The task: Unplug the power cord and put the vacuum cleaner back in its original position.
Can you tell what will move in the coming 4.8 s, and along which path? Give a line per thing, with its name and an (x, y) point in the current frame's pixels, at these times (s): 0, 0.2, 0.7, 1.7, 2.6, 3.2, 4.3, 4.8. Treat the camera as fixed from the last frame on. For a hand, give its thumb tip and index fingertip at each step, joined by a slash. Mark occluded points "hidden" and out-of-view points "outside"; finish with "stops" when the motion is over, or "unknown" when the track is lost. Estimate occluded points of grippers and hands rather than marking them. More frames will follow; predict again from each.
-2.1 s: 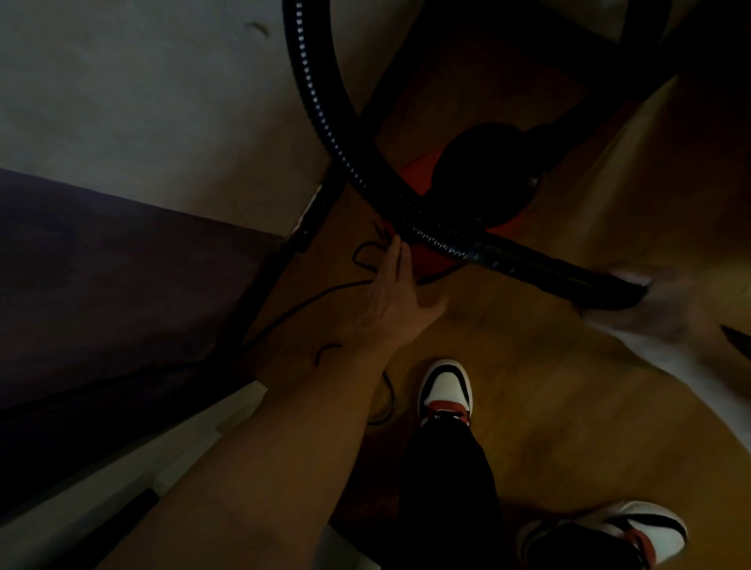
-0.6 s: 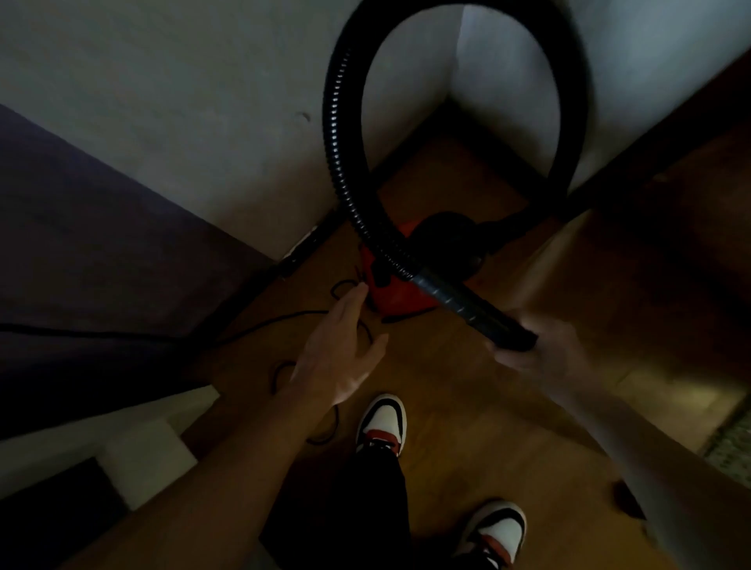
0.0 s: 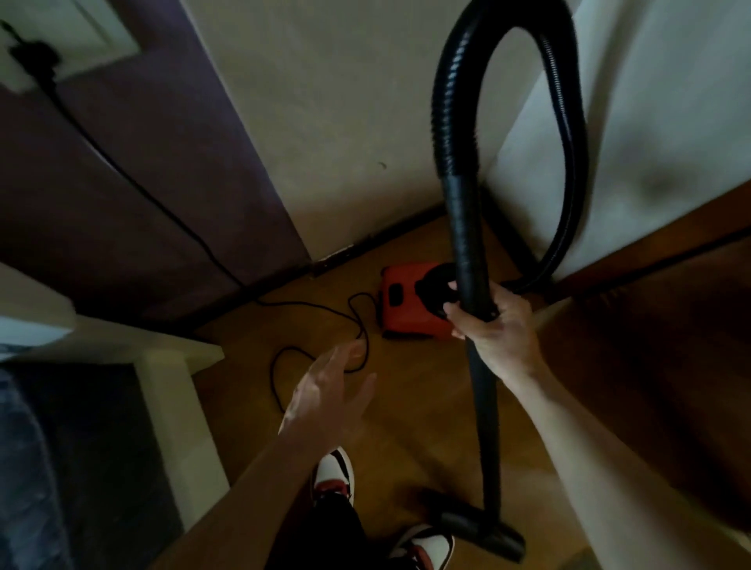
red and black vacuum cleaner body: (422, 300) (422, 300) (422, 300) (422, 300) (422, 300) (422, 300) (413, 308) (411, 311)
black vacuum wand with hose and nozzle: (474, 294) (456, 241) (395, 128) (339, 124) (340, 131) (412, 138) (566, 226) (560, 212)
black power cord with plug: (223, 270) (223, 270) (223, 270) (175, 202) (169, 268) (274, 185) (417, 248) (422, 251)
left hand: (375, 374)/(364, 340) (335, 356)/(327, 324) (289, 258)/(276, 232) (87, 83)/(25, 82) (75, 87)/(98, 138) (285, 197)/(279, 225) (431, 274)/(418, 266) (434, 270)/(425, 270)
right hand: (445, 309)/(452, 299) (425, 248)/(428, 231) (358, 143)/(366, 140) (305, 136)/(314, 136) (308, 144)/(316, 145) (374, 147)/(386, 155) (521, 215)/(557, 177) (524, 198)/(548, 195)

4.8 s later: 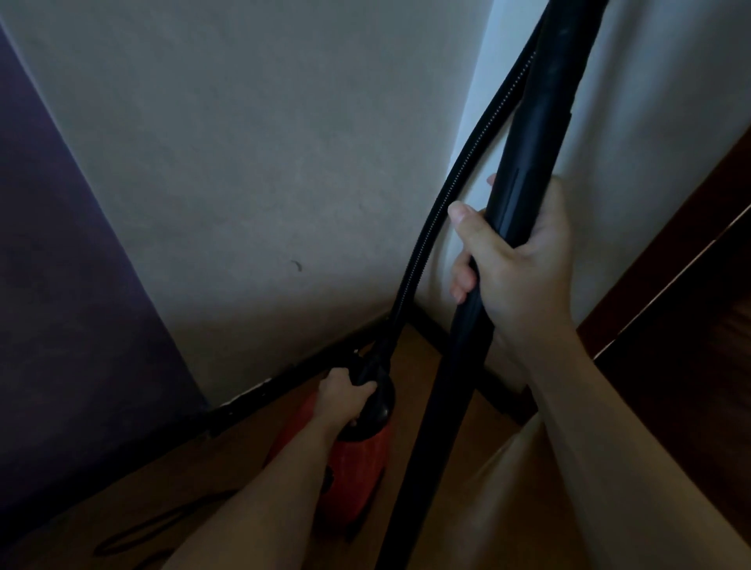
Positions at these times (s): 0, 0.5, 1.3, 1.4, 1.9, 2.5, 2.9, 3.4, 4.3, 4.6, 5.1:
red and black vacuum cleaner body: (350, 452) (351, 427) hidden hidden hidden hidden hidden hidden hidden hidden hidden
black vacuum wand with hose and nozzle: (513, 214) outside hidden hidden hidden hidden hidden hidden hidden hidden hidden
black power cord with plug: (356, 365) (355, 299) hidden hidden hidden hidden hidden hidden hidden hidden hidden
left hand: (374, 385)/(362, 388) (379, 331)/(368, 338) unknown
right hand: (461, 204)/(490, 200) outside unknown

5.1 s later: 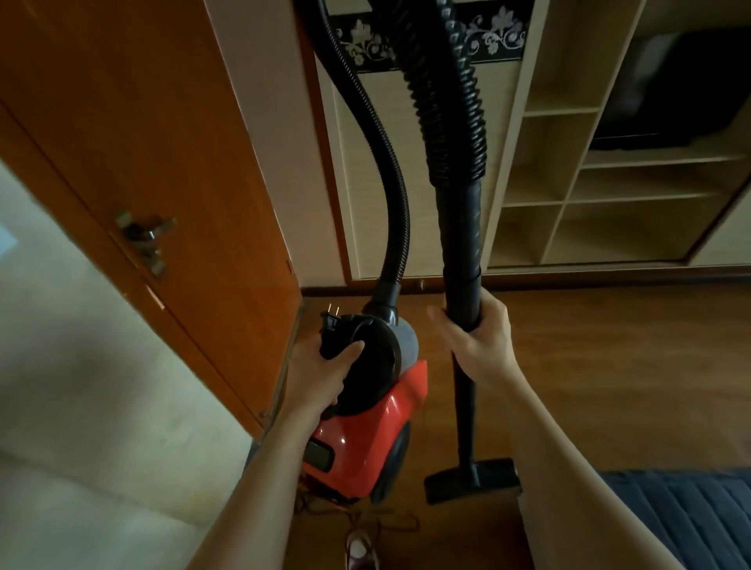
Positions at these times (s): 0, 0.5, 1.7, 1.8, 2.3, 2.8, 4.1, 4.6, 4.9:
red and black vacuum cleaner body: (364, 417) (366, 269) (619, 186) (638, 184) (718, 178) outside outside outside outside
black vacuum wand with hose and nozzle: (462, 300) (435, 188) (728, 138) outside outside outside outside outside outside
black power cord with plug: (332, 333) (363, 223) (628, 152) (647, 150) (731, 151) outside outside outside outside
left hand: (361, 340)/(351, 358) (381, 229)/(368, 244) (637, 165)/(625, 164) (657, 162)/(649, 161) (740, 161)/(730, 163) outside outside outside outside
right hand: (430, 312)/(446, 311) (419, 196)/(428, 196) (707, 146)/(716, 132) (731, 144)/(740, 130) outside outside outside outside outside

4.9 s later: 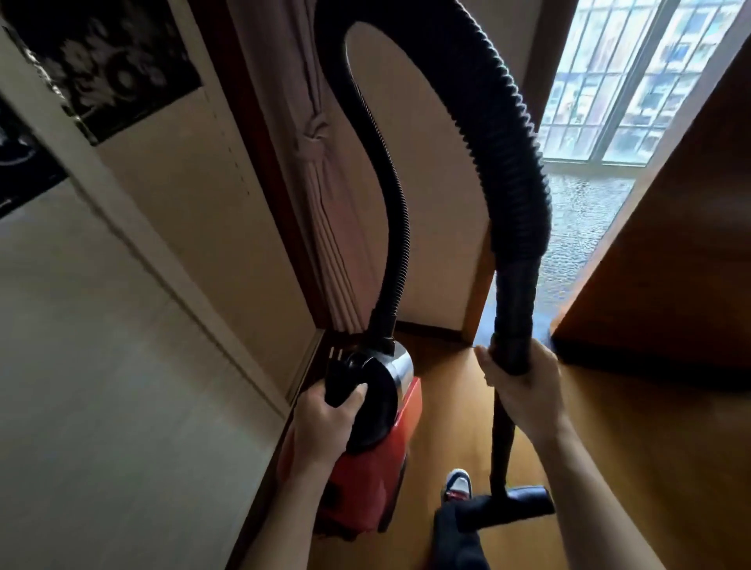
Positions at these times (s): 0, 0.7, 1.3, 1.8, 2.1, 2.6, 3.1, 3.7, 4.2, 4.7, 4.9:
red and black vacuum cleaner body: (366, 452) (399, 308) (387, 344) (394, 372) (398, 386) (400, 391) (399, 402) (405, 400) (407, 396) stops
black vacuum wand with hose and nozzle: (512, 344) (479, 199) (431, 236) (414, 262) (415, 268) (411, 289) (416, 298) (420, 306) stops
black power cord with plug: (337, 378) (376, 272) (373, 315) (381, 345) (386, 359) (391, 364) (390, 375) (397, 372) stops
left hand: (364, 386)/(361, 386) (393, 271)/(390, 276) (385, 316)/(384, 315) (392, 346)/(388, 349) (396, 361)/(391, 365) (401, 365)/(395, 367) (400, 376)/(396, 378) (406, 375)/(403, 379) (406, 370)/(403, 373) stops
right hand: (474, 350)/(490, 359) (459, 204)/(470, 208) (416, 242)/(425, 246) (402, 263)/(409, 268) (403, 264)/(410, 263) (402, 298)/(405, 299) (406, 302)/(409, 306) (409, 313)/(413, 317) stops

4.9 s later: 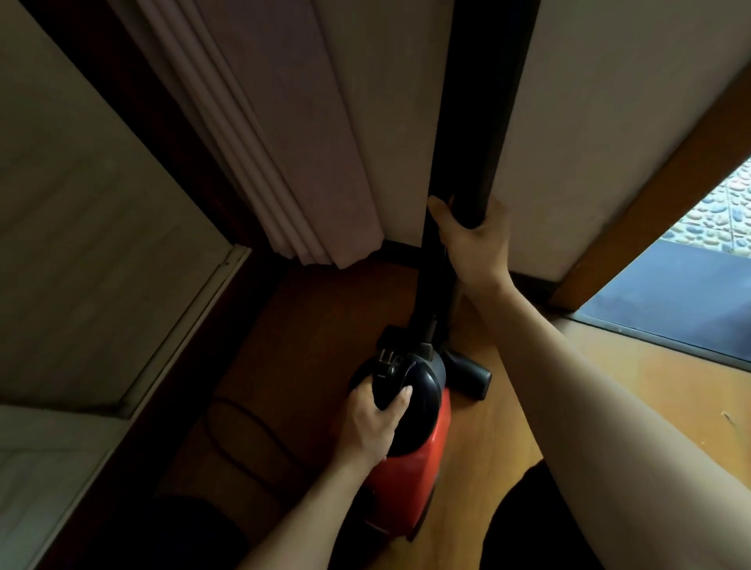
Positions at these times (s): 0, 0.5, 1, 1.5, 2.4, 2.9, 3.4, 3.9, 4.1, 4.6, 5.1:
red and black vacuum cleaner body: (408, 450) (403, 448) (395, 453) (387, 443) stops
black vacuum wand with hose and nozzle: (472, 197) (470, 205) (437, 319) stops
black power cord with plug: (385, 381) (388, 381) (381, 375) (272, 549) (274, 566) outside (287, 567) outside outside outside outside
left hand: (411, 386)/(405, 392) (409, 384)/(406, 381) (412, 388)/(406, 390) (330, 389)/(333, 407) (316, 539)/(326, 467) (324, 549)/(339, 463) (304, 515)/(338, 466) (300, 511)/(339, 469) (301, 508)/(338, 467) (308, 502)/(341, 463) (314, 518)/(344, 467)
right hand: (433, 203)/(445, 220) (434, 215)/(446, 237) (449, 276)/(481, 252) (405, 453)/(427, 420) (358, 538)/(372, 523) outside/(350, 558) (326, 546)/(318, 528) (306, 514)/(291, 528) (322, 512)/(304, 533) (381, 553)/(374, 555) (396, 555)/outside

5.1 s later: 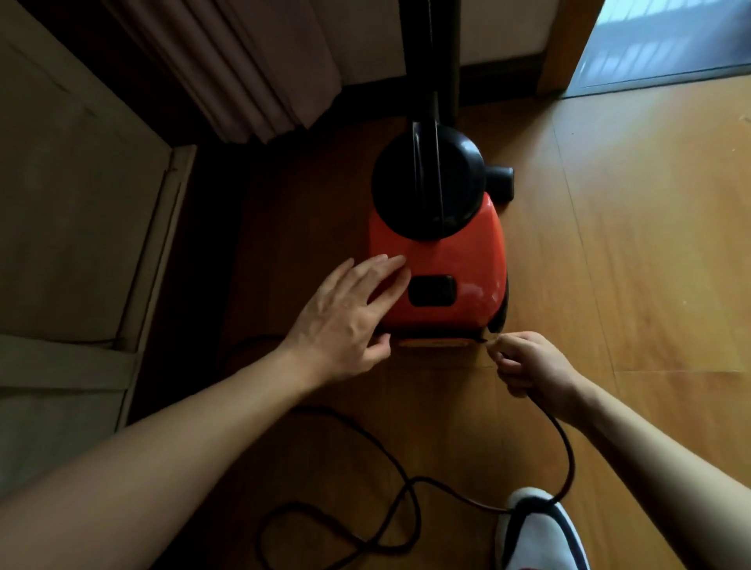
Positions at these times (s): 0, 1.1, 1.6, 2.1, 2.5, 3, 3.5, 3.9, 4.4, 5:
black power cord with plug: (417, 479) (371, 470) (377, 456) (425, 480) (460, 489) (430, 507) (458, 501) (484, 474) (506, 472) (416, 451)
right hand: (487, 347)/(503, 359) (389, 351)/(363, 365) (404, 348)/(401, 370) (500, 331)/(495, 352) (478, 328)/(466, 366) (380, 355)/(375, 376) (393, 348)/(388, 374) (456, 354)/(457, 372) (503, 341)/(493, 364) (384, 350)/(374, 365)

